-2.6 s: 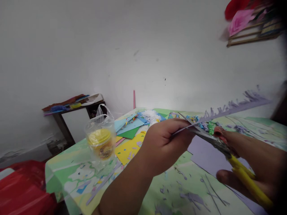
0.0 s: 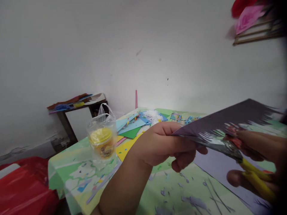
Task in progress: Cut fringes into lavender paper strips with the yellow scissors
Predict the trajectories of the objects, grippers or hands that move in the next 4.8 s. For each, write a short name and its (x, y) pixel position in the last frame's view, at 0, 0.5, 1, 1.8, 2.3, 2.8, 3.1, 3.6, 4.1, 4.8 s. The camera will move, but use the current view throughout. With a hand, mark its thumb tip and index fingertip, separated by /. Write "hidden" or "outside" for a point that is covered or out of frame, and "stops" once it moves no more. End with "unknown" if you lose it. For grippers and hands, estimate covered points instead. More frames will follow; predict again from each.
yellow-handled scissors: (239, 161) (241, 161) (235, 156) (233, 161) (229, 159) (230, 161) (226, 159) (222, 156) (223, 153) (221, 151)
fringed lavender paper strip: (224, 117) (228, 134) (207, 114) (225, 120) (229, 122) (233, 125) (225, 121) (215, 118) (214, 115) (209, 114)
left hand: (200, 144)/(201, 152) (196, 145)/(197, 157) (193, 137)/(190, 145) (202, 133)/(189, 151) (197, 136)/(196, 148) (196, 136)/(197, 149) (198, 135)/(190, 149) (197, 137)/(194, 149) (195, 134)/(194, 146) (192, 128)/(189, 146)

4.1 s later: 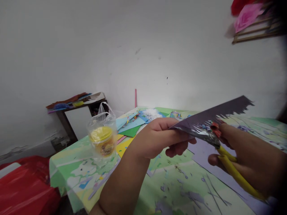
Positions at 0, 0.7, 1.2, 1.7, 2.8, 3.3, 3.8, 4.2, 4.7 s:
yellow-handled scissors: (220, 149) (218, 148) (215, 148) hidden (221, 154) (220, 145) (216, 146) (215, 149) (214, 150)
fringed lavender paper strip: (212, 113) (207, 112) (203, 112) (207, 114) (213, 125) (201, 106) (195, 107) (198, 109) (195, 109)
left hand: (193, 131)/(192, 143) (191, 125)/(187, 143) (186, 128)/(185, 141) (190, 130)/(181, 144) (193, 140)/(193, 146) (189, 124)/(187, 134) (185, 119)/(178, 133) (185, 124)/(179, 134) (183, 124)/(177, 135)
right hand: (201, 154)/(205, 136) (203, 155)/(203, 145) (200, 156)/(200, 143) unknown

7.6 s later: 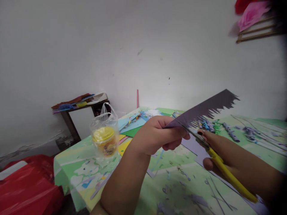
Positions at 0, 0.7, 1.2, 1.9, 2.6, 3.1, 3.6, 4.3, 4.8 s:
yellow-handled scissors: (211, 152) (213, 145) (216, 149) (213, 152) (214, 149) (216, 150) (214, 151) (216, 148) (217, 146)
fringed lavender paper strip: (203, 109) (196, 105) (202, 111) (202, 111) (201, 108) (205, 106) (203, 110) (216, 116) (205, 101)
left hand: (187, 130)/(186, 138) (185, 120)/(179, 132) (187, 123)/(179, 138) (185, 125)/(180, 136) (189, 128)/(185, 139) (187, 130)/(187, 141) (183, 126)/(178, 138) (190, 135)/(187, 145) (185, 127)/(183, 138)
right hand: (196, 157)/(201, 152) (199, 150)/(202, 143) (202, 155)/(197, 143) (200, 156)/(201, 153) (198, 157)/(211, 152) (200, 157)/(203, 146) (201, 159)/(199, 150) unknown

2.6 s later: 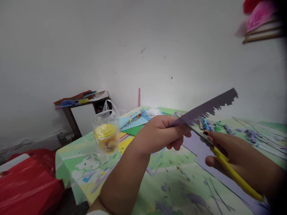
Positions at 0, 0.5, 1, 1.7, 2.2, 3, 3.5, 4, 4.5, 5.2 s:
yellow-handled scissors: (216, 150) (217, 151) (215, 153) (217, 150) (219, 147) (211, 151) (199, 154) (189, 156) (186, 160) (185, 159)
fringed lavender paper strip: (205, 109) (209, 106) (207, 111) (221, 116) (209, 102) (202, 105) (196, 107) (193, 116) (199, 121) (206, 125)
left hand: (192, 127)/(188, 139) (190, 130)/(189, 141) (186, 125)/(180, 138) (193, 135)/(189, 145) (188, 127)/(185, 138) (180, 125)/(178, 132) (174, 123)/(167, 130) (178, 124)/(170, 130) (179, 128)/(169, 133) (182, 130)/(170, 134)
right hand: (198, 157)/(212, 153) (201, 157)/(205, 147) (201, 159)/(200, 150) unknown

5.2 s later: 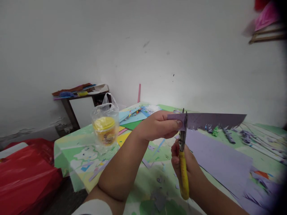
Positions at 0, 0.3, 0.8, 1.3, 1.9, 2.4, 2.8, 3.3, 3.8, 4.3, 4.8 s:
yellow-handled scissors: (182, 153) (180, 155) (181, 155) (181, 155) (181, 158) (180, 160) (180, 161) (180, 161) (179, 160) stops
fringed lavender paper strip: (206, 120) (197, 115) (199, 114) (201, 114) (203, 117) (205, 119) (208, 121) (210, 123) (210, 123) (212, 123) (203, 115)
left hand: (182, 124)/(170, 128) (177, 121)/(166, 126) (175, 121)/(167, 126) (178, 121)/(168, 128) (179, 124)/(169, 132) (180, 127)/(169, 135) (180, 128)/(170, 135) (181, 130)/(171, 136) (181, 130)/(169, 135) (181, 129)/(171, 134) (179, 123)/(168, 129)
right hand: (169, 152)/(171, 152) (169, 156)/(168, 152) (168, 155)/(171, 152) (168, 155)/(171, 151) (168, 158)/(168, 152) (167, 160)/(166, 152) (166, 161)/(165, 152) (167, 162)/(167, 156) (166, 160)/(168, 156) (167, 160)/(170, 158) (166, 159)/(167, 153)

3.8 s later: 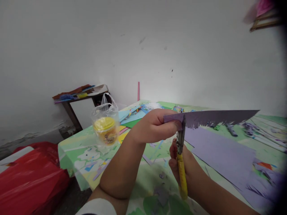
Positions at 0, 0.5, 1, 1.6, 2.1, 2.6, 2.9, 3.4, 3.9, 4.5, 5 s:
yellow-handled scissors: (180, 156) (180, 156) (179, 156) (179, 156) (179, 156) (178, 155) (179, 153) (179, 149) (179, 151) (180, 153) (196, 137)
fringed lavender paper strip: (209, 118) (211, 118) (201, 110) (201, 110) (200, 110) (196, 111) (201, 111) (197, 107) (197, 105) (204, 110) (185, 88)
left hand: (180, 127)/(168, 133) (180, 126)/(170, 131) (177, 119)/(166, 126) (178, 120)/(166, 128) (178, 120)/(168, 127) (179, 116)/(169, 123) (182, 109)/(172, 120) (182, 103)/(170, 120) (180, 102)/(169, 119) (183, 105)/(171, 120) (183, 109)/(179, 116)
right hand: (167, 157)/(169, 153) (168, 157)/(171, 155) (167, 156)/(168, 150) (167, 156)/(167, 151) (166, 156)/(169, 155) (169, 157)/(167, 159) (170, 156)/(167, 157) (170, 150)/(169, 155) (168, 152)/(167, 150) (169, 154)/(167, 153) (182, 139)/(187, 139)

